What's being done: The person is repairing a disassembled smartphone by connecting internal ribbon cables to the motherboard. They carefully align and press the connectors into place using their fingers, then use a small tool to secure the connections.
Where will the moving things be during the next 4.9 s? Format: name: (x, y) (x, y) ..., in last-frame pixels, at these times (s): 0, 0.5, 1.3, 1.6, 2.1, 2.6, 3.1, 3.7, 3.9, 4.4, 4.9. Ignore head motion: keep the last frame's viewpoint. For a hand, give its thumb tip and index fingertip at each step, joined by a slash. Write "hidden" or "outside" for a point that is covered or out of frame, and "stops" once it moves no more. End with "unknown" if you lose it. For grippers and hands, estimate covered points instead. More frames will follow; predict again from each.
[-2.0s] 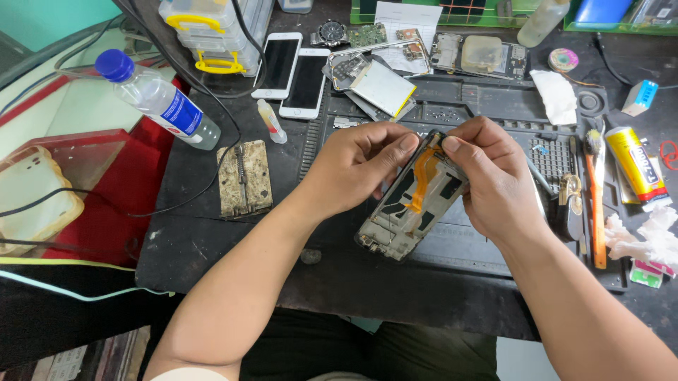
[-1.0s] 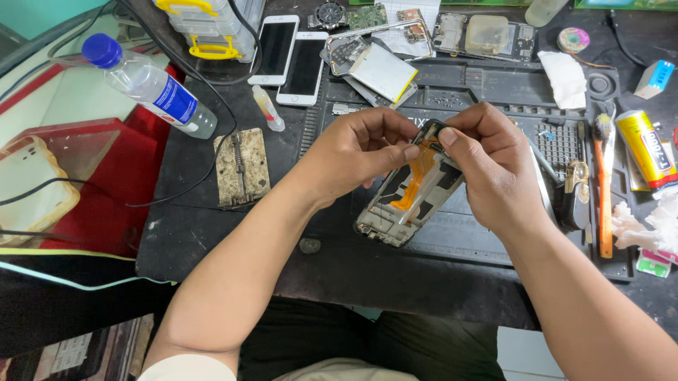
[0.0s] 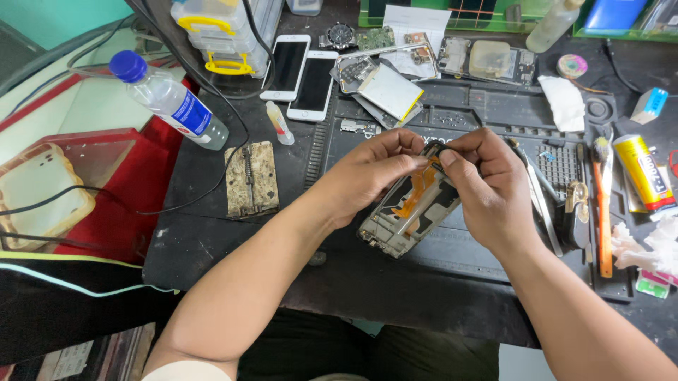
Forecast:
open smartphone chassis with orange ribbon cable: (414, 201) (413, 197) (430, 201) (424, 208) (427, 207) (418, 213) (405, 177) (437, 177) (431, 173) (419, 125) (432, 144)
left hand: (419, 166)/(428, 157) (414, 160)/(421, 156) (427, 167)/(425, 160) (432, 167)/(428, 165) (430, 167)/(429, 166) (426, 168)/(426, 162) (389, 134)/(392, 129) (407, 146)/(407, 147) (397, 135)/(398, 151) (366, 109)/(373, 120) (395, 131)/(399, 136)
right hand: (450, 161)/(447, 156) (452, 155)/(449, 152) (442, 168)/(443, 159) (438, 171)/(440, 169) (448, 169)/(446, 167) (440, 169)/(436, 164) (441, 168)/(421, 163) (456, 153)/(445, 140) (450, 151)/(450, 124) (473, 183)/(509, 91) (411, 213)/(453, 114)

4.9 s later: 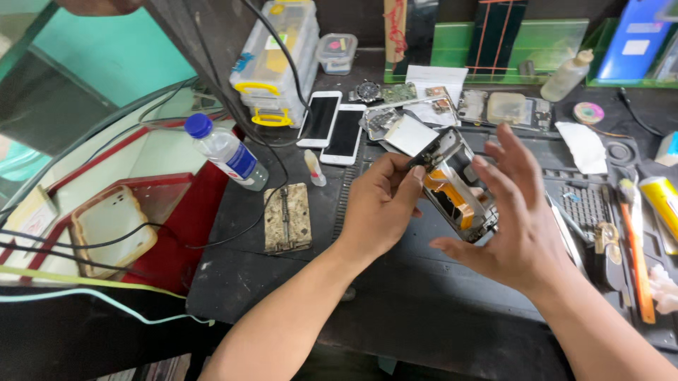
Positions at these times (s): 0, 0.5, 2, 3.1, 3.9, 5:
open smartphone chassis with orange ribbon cable: (456, 187) (471, 190) (466, 199) (472, 201) (476, 209) (473, 215)
left hand: (422, 176)/(425, 180) (441, 198)/(438, 178) (447, 206)/(449, 184) (441, 201)/(433, 216) (437, 216)/(443, 169) (440, 221)/(444, 193)
right hand: (438, 251)/(474, 163) (450, 223)/(463, 179) (455, 215)/(458, 192) (464, 228)/(450, 189) (470, 253)/(464, 196) (465, 255)/(454, 204)

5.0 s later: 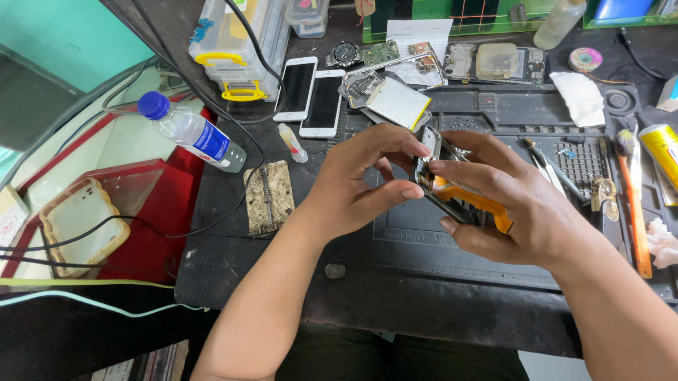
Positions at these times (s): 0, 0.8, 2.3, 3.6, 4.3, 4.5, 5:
open smartphone chassis with orange ribbon cable: (456, 184) (452, 171) (440, 134) (431, 145) (431, 147) stops
left hand: (419, 194)/(423, 163) (411, 169)/(412, 189) (445, 202)/(435, 166) (439, 206)/(448, 186) (444, 202)/(450, 186) (444, 200)/(449, 188) (442, 202)/(442, 191)
right hand: (450, 227)/(435, 173) (449, 205)/(450, 154) (479, 191)/(486, 191) (469, 198)/(466, 206) (472, 200)/(469, 204) stops

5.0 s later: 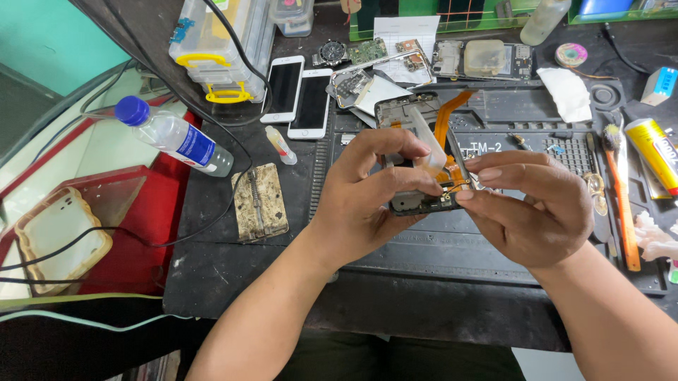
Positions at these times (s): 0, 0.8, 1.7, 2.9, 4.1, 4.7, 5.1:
open smartphone chassis with orange ribbon cable: (422, 152) (422, 153) (420, 153) (423, 157) (423, 163) (430, 164) (444, 163)
left hand: (437, 206)/(437, 195) (436, 206)/(443, 195) (416, 198)/(420, 208) (404, 186)/(445, 205) (432, 201)/(436, 192) (421, 194)/(444, 196) (419, 199)/(430, 186)
right hand: (469, 206)/(465, 204) (466, 202)/(465, 205) (472, 210)/(472, 215) (470, 216)/(485, 222) (472, 214)/(477, 217) (481, 207)/(464, 205) (476, 204)/(477, 201)

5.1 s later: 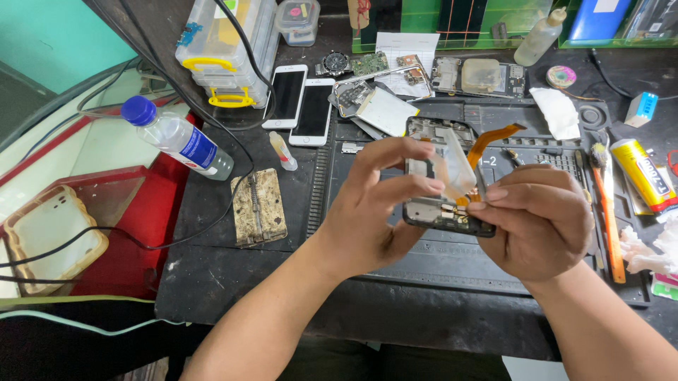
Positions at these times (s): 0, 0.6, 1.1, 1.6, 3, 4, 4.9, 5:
open smartphone chassis with orange ribbon cable: (447, 175) (445, 162) (449, 156) (447, 153) (365, 185) (383, 159) (414, 148) (414, 149)
left hand: (422, 209)/(435, 196) (464, 238)/(419, 148) (458, 240)/(422, 148) (458, 236)/(419, 146) (296, 145)/(354, 102) (310, 149)/(345, 94) (387, 172)/(344, 87) (392, 175)/(345, 87)
right hand: (476, 215)/(477, 213) (467, 253)/(456, 200) (463, 244)/(450, 201) (450, 240)/(442, 207) (473, 269)/(493, 251) (418, 235)/(446, 184) (452, 223)/(496, 180) (451, 225)/(493, 180)

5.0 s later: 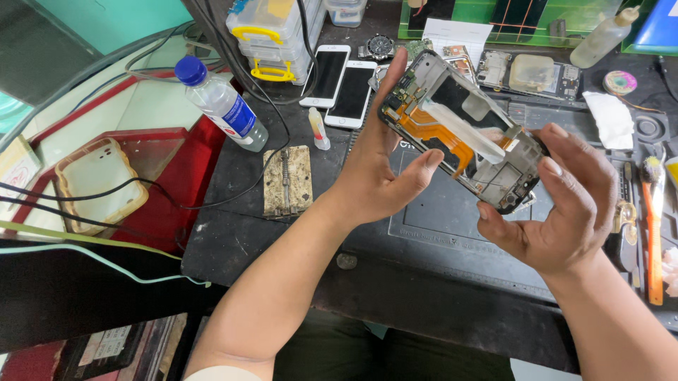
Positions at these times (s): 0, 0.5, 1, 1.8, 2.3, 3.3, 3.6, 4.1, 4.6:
open smartphone chassis with orange ribbon cable: (463, 133) (456, 137) (451, 139) (479, 201) (470, 155) (463, 150) (462, 153) (461, 162) (463, 159)
left hand: (438, 158)/(401, 63) (453, 186)/(402, 70) (460, 197)/(405, 80) (446, 153)/(471, 150) (443, 151)/(446, 134) (423, 172)/(467, 138) (423, 168)/(468, 144) (424, 175)/(466, 167) (423, 168)/(457, 131)
right hand: (489, 218)/(545, 173) (481, 224)/(536, 182) (477, 227)/(527, 192) (548, 239)/(586, 142) (471, 226)/(505, 219) (465, 214)/(478, 228) (457, 219)/(463, 222) (469, 210)/(491, 205) (478, 200)/(482, 211)

